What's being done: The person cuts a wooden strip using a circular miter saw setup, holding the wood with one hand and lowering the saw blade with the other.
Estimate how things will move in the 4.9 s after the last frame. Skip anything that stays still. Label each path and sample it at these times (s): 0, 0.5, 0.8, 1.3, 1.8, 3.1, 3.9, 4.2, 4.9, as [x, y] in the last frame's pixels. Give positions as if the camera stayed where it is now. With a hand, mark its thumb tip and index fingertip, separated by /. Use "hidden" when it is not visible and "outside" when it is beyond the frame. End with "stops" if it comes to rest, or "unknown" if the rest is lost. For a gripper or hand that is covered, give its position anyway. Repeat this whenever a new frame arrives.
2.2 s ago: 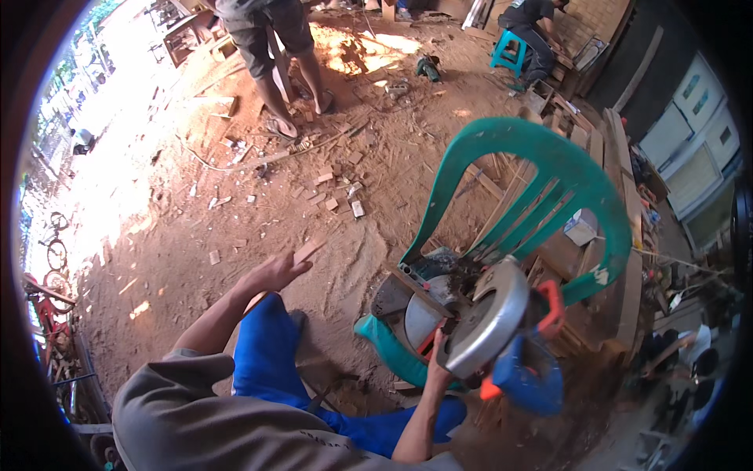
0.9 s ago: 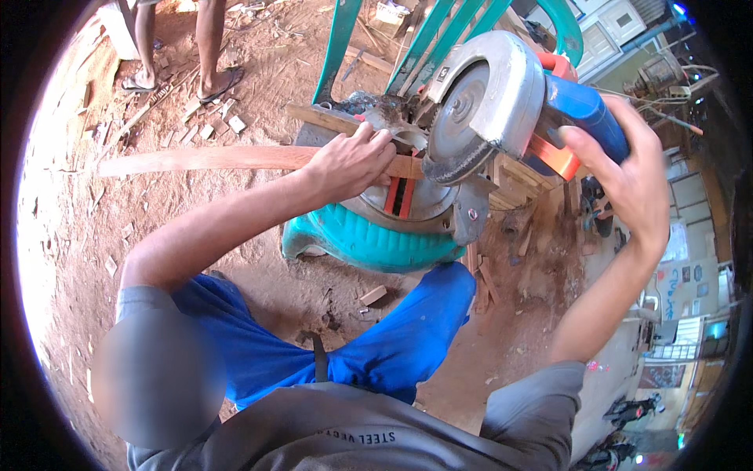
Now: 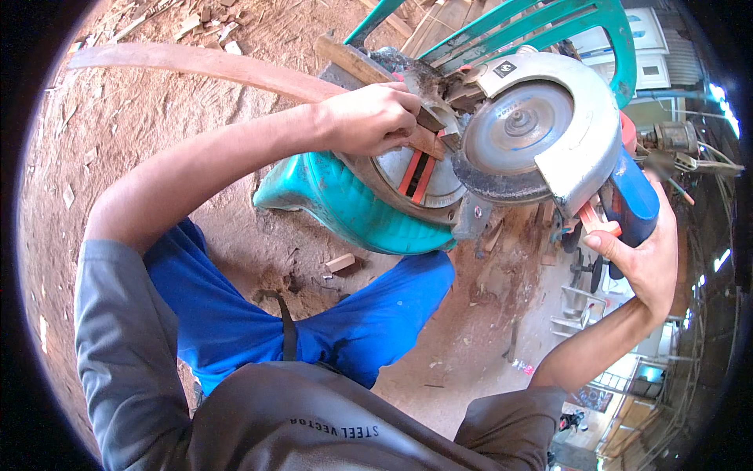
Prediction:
long wooden strip: [261, 73] [275, 47] [277, 51] [283, 52] [318, 68] [407, 131] [309, 65] [287, 53] [291, 53]
miter saw with silver guard and blue handle: [544, 132] [531, 139] [526, 144] [511, 152] [504, 153] [500, 154] [500, 155] stops
left hand: [404, 140]/[406, 130] [391, 138]/[400, 131] [395, 135]/[401, 127] [393, 131]/[399, 124] [390, 129]/[398, 121] [390, 123]/[382, 116] [389, 125]/[393, 122] stops
right hand: [584, 241]/[616, 186] [560, 247]/[601, 214] [549, 254]/[592, 225] [525, 261]/[570, 239] [512, 264]/[556, 246] [503, 264]/[544, 249] [498, 265]/[542, 252] [499, 264]/[540, 249] [494, 258]/[540, 254]

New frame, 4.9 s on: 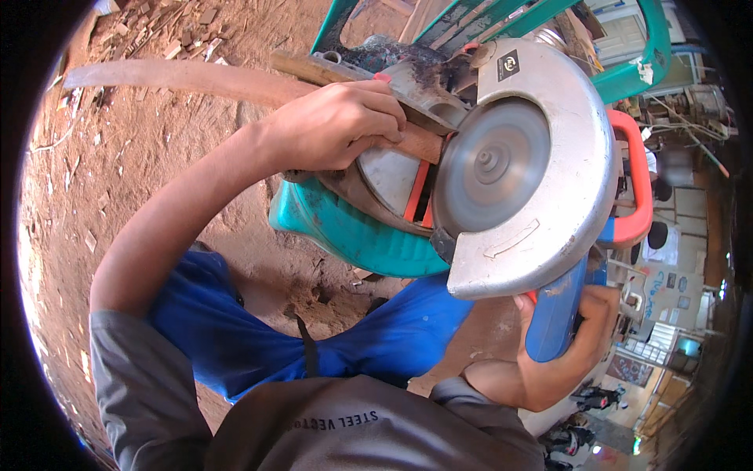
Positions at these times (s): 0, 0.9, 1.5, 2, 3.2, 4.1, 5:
long wooden strip: [247, 84] [256, 89] [262, 86] [261, 86] [257, 86] [238, 76] [241, 75]
miter saw with silver guard and blue handle: [527, 172] [523, 182] [522, 180] [519, 179] [509, 174] [553, 160] [587, 138]
left hand: [379, 143]/[393, 137] [381, 145]/[396, 140] [381, 142]/[394, 137] [380, 140]/[394, 136] [384, 142]/[397, 136] [388, 149]/[391, 139] [387, 158]/[387, 145]
right hand: [518, 298]/[571, 299] [522, 301]/[560, 303] [519, 297]/[557, 302] [515, 293]/[556, 300] [505, 292]/[539, 293] [565, 279]/[627, 265] [666, 218]/[710, 216]

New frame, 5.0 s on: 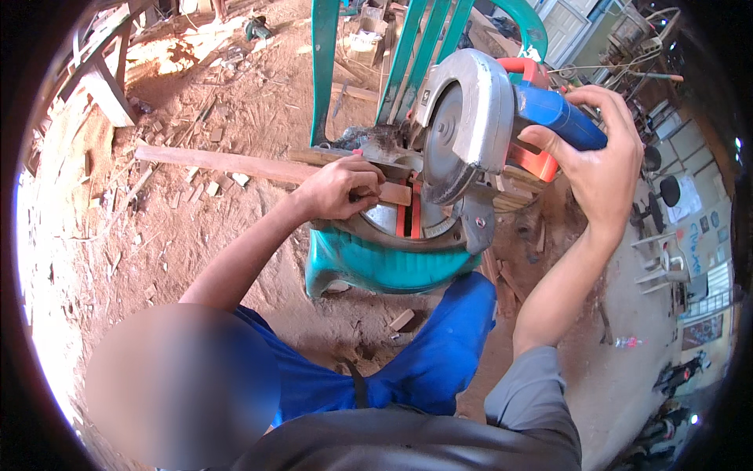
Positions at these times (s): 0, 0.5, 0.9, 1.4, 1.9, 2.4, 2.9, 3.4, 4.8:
long wooden strip: [271, 168] [268, 171] [279, 165] [301, 184] [390, 203] [366, 192] [410, 204] [406, 198] [416, 204]
left hand: [374, 203]/[372, 195] [374, 202]/[373, 193] [382, 230]/[385, 225] [413, 261]/[415, 245] [295, 144]/[291, 137] [240, 145]/[247, 160] [232, 157]/[238, 163] [226, 157]/[233, 153] [243, 173]/[244, 173]
right hand: [534, 130]/[576, 100] [591, 191]/[611, 182] [465, 264]/[477, 256] [432, 264]/[444, 247] [521, 264]/[527, 246] [516, 252]/[531, 240] [498, 249]/[523, 242] [452, 211]/[466, 204] [525, 214]/[536, 218]

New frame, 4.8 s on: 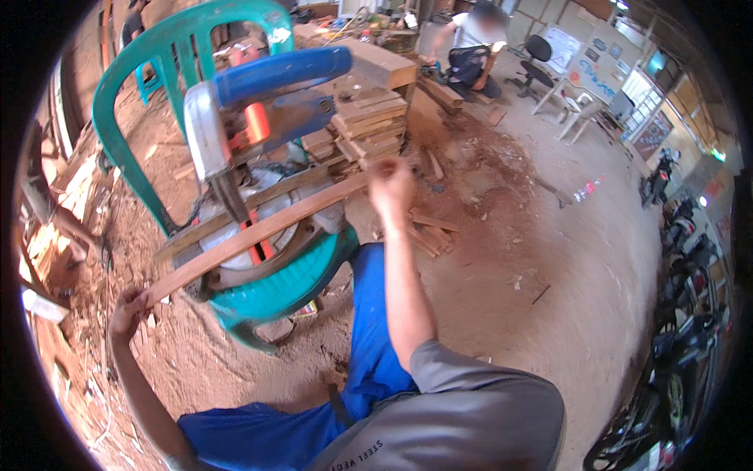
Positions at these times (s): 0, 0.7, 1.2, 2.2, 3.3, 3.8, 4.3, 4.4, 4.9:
long wooden strip: [265, 228] [247, 220] [250, 219] [258, 214] [251, 219] [247, 223] [255, 216] [260, 216] [265, 211]
left hand: [145, 296]/[147, 295] [149, 272]/[154, 272] [154, 270]/[160, 266] [162, 261]/[165, 258] stops
right hand: [365, 165]/[380, 161] [322, 190]/[328, 174] [344, 176]/[347, 165] [348, 176]/[353, 164] [293, 218]/[296, 207] [269, 244]/[275, 211] [235, 256]/[253, 206] stops

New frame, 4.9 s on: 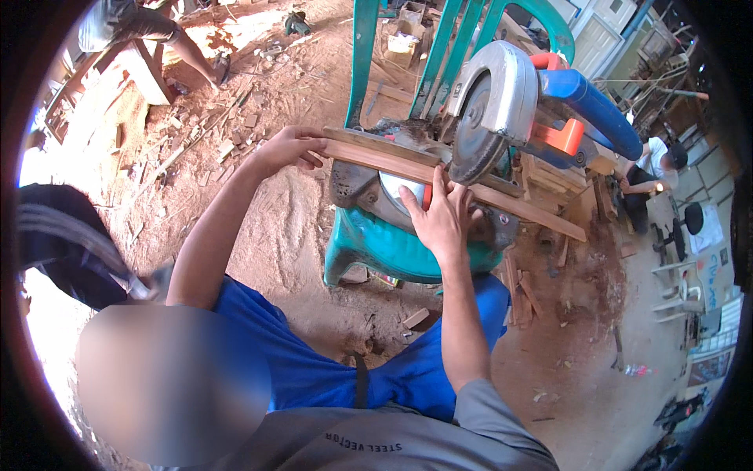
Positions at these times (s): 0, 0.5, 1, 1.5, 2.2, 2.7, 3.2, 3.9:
long wooden strip: [453, 183] [453, 182] [455, 184] [450, 185] [444, 181] [435, 178] [430, 177] [396, 168]
miter saw with silver guard and blue handle: [497, 108] [497, 108] [497, 108] [497, 108] [497, 112] [496, 120] [486, 145] [482, 152]
left hand: [324, 142]/[325, 140] [328, 144]/[327, 137] [335, 137]/[337, 109] [409, 200]/[427, 177] [409, 201]/[427, 180] [405, 195]/[423, 176] stops
right hand: [402, 193]/[442, 171] [402, 193]/[444, 169] [401, 194]/[442, 171] [412, 209]/[443, 172] [561, 144]/[578, 120] [571, 160]/[579, 129] [545, 209]/[567, 182] [535, 223]/[555, 198]

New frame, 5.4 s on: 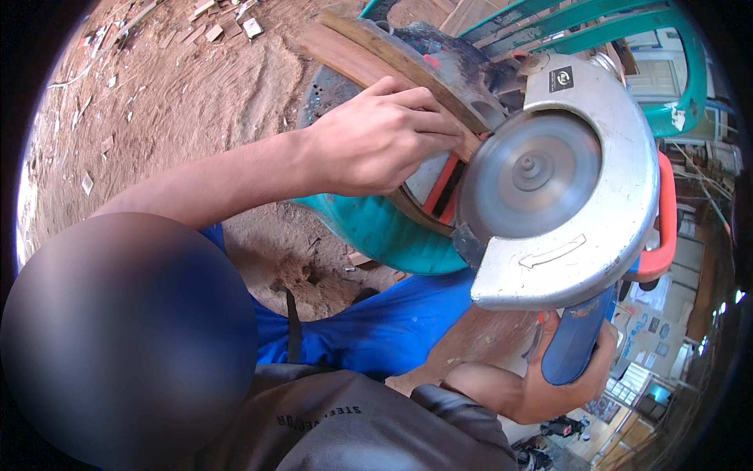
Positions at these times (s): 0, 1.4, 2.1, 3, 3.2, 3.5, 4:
miter saw with silver guard and blue handle: [559, 183] [551, 193] [549, 196] [548, 186] stops
right hand: [545, 304]/[592, 313] [554, 313]/[579, 311] [548, 331]/[575, 318] [547, 311]/[576, 308] [540, 310]/[573, 310] [538, 309]/[570, 312] [534, 304]/[570, 311]

